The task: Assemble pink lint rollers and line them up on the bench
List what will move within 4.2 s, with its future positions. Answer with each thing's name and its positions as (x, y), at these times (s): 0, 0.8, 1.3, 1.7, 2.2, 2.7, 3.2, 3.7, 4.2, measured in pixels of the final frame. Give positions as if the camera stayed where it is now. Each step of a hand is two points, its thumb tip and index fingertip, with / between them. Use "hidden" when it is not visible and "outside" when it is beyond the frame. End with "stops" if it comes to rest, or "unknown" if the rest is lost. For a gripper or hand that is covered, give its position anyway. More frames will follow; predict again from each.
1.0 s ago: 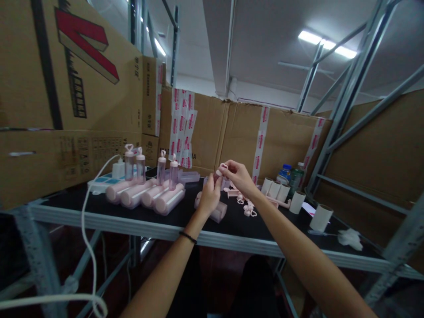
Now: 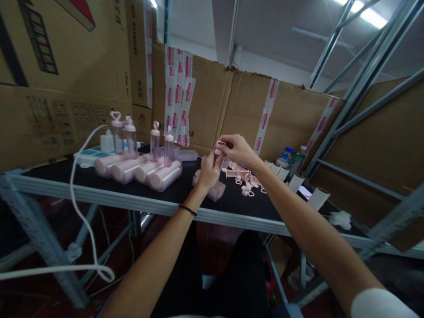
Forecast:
pink lint roller with cover: (213, 185) (196, 168) (188, 167) stops
white adhesive paper roll: (318, 199) (318, 199) (318, 199) (318, 199) (318, 199) (318, 199) (318, 199) (298, 182) (229, 194)
left hand: (222, 154)/(224, 154) (199, 155)/(197, 149) (218, 156)/(221, 152) (246, 170)/(244, 164) (229, 168)/(225, 164) (226, 160)/(222, 154) (231, 150)/(234, 149) (267, 196)/(270, 175) (240, 196)/(234, 180)
right hand: (218, 147)/(219, 151) (252, 169)/(247, 167) (267, 182)/(262, 178) (277, 180)/(271, 175) (245, 163)/(246, 161) (249, 165)/(250, 164) (326, 170)/(335, 162) (309, 175)/(313, 166) (259, 181)/(256, 179)

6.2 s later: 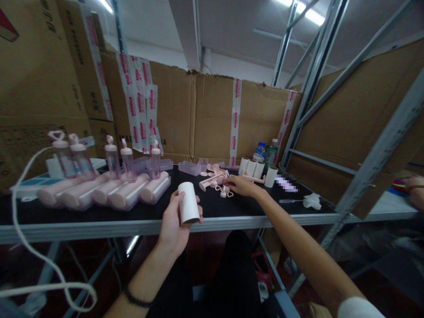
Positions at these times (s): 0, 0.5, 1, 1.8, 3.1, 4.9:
white adhesive paper roll: (188, 203) (185, 200) (188, 201) (200, 207) (189, 211) (200, 216)
round pink end cap: hidden hidden (215, 197) (205, 212) (192, 229) hidden
pink roller frame: (240, 180) (240, 180) (240, 180) (240, 180) (239, 177) (228, 202)
left hand: (186, 194)/(187, 190) (180, 193)/(175, 189) (180, 193)/(179, 196) (194, 197)/(192, 201) (190, 201)/(190, 195) (218, 199)/(206, 187)
right hand: (230, 186)/(223, 186) (230, 188)/(226, 187) (219, 202)/(219, 185) (210, 217)/(207, 206) (236, 172)/(240, 172) (222, 198)/(220, 201)

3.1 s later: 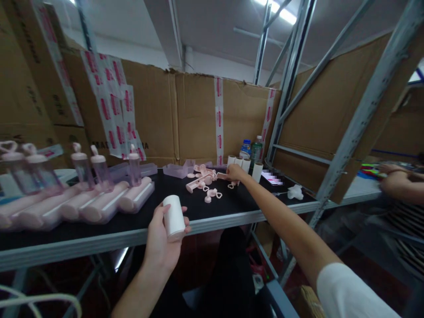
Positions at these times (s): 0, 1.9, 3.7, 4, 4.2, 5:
white adhesive paper roll: (174, 217) (193, 219) (175, 219) (174, 218) (174, 217) (167, 219)
pink roller frame: (225, 177) (215, 203) (188, 216) (188, 215) (188, 214) (182, 215)
left hand: (173, 207)/(173, 201) (201, 202)/(189, 191) (178, 201)/(187, 197) unknown
right hand: (222, 172)/(226, 172) (204, 201)/(204, 204) (226, 198)/(219, 189) (224, 198)/(217, 190) (221, 200)/(215, 194) (221, 201)/(218, 195)

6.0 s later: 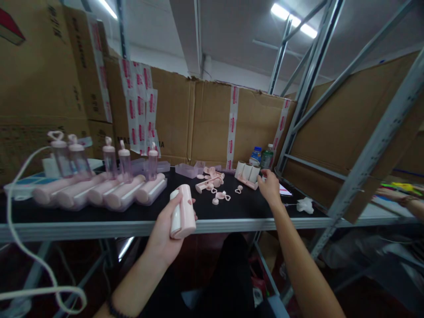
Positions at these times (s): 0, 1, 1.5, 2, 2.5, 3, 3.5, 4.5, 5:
white adhesive paper roll: (176, 213) (174, 211) (172, 207) (175, 205) (178, 197) hidden hidden (177, 203) (178, 202)
pink roller frame: (187, 210) (185, 207) (182, 204) (184, 202) (187, 196) hidden hidden (187, 202) (187, 201)
translucent purple handle: hidden hidden hidden hidden hidden (215, 154) (210, 181) (204, 202) (201, 198)
left hand: (183, 196)/(187, 194) (179, 195)/(185, 196) (178, 192)/(182, 190) (182, 192)/(185, 189) (186, 188)/(189, 181) unknown
right hand: (258, 176)/(258, 171) (230, 193)/(226, 188) unknown

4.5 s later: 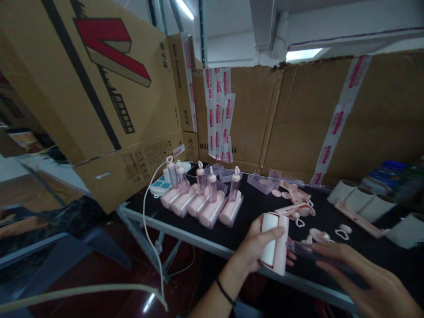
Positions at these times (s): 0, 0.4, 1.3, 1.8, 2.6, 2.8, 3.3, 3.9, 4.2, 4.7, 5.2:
white adhesive paper roll: (268, 240) (268, 238) (264, 266) (266, 266) (269, 267) (270, 267) (249, 280) (252, 293) (265, 306) (257, 302) (250, 299)
pink roller frame: (282, 245) (281, 243) (280, 273) outside outside outside (261, 274) (266, 286) (280, 301) (272, 294) (265, 289)
translucent purple handle: (303, 250) (305, 251) (347, 309) (322, 312) (291, 276) (302, 289) (313, 300) outside outside outside outside
pink heart-loop cap: (343, 232) (343, 232) (343, 232) (343, 232) (364, 229) (372, 267) (345, 311) outside outside outside outside
left hand: (285, 230)/(279, 223) (289, 230)/(283, 222) (285, 252)/(283, 243) outside (305, 287)/(299, 297) (316, 299)/(313, 297) (323, 314)/(315, 312) outside outside outside outside
right hand: (321, 273)/(312, 250) (317, 264)/(309, 254) (337, 316)/(336, 297) outside/(339, 293) (365, 230)/(366, 235) (392, 270)/(386, 276) (350, 316)/outside outside outside outside outside

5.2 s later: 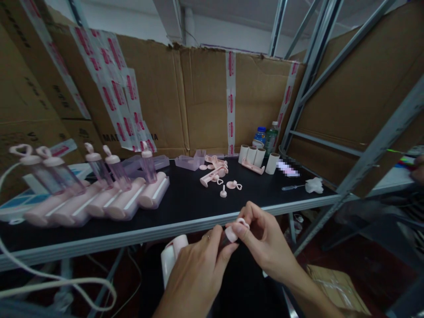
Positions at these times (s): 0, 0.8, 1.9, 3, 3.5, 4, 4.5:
white adhesive paper roll: (168, 263) (178, 254) (184, 226) (189, 162) (190, 170) stops
pink roller frame: (181, 245) (182, 239) (170, 225) (188, 159) (185, 167) stops
translucent purple handle: (223, 238) (155, 218) (140, 226) (180, 147) (181, 152) stops
pink heart-loop cap: (235, 230) (132, 194) (92, 227) (179, 134) (180, 138) stops
translucent purple roller cover: (187, 163) (182, 164) (203, 224) (192, 165) (192, 172) stops
left hand: (229, 241)/(229, 242) (157, 206)/(160, 208) (131, 212)/(142, 215) (188, 158)/(181, 154) (169, 150)/(164, 144) (171, 156)/(164, 155) unknown
right hand: (233, 222)/(247, 231) (187, 167)/(190, 165) (194, 201)/(200, 178) (253, 181)/(248, 173) (271, 178)/(265, 174) (281, 175)/(275, 173) (279, 170)/(281, 164)

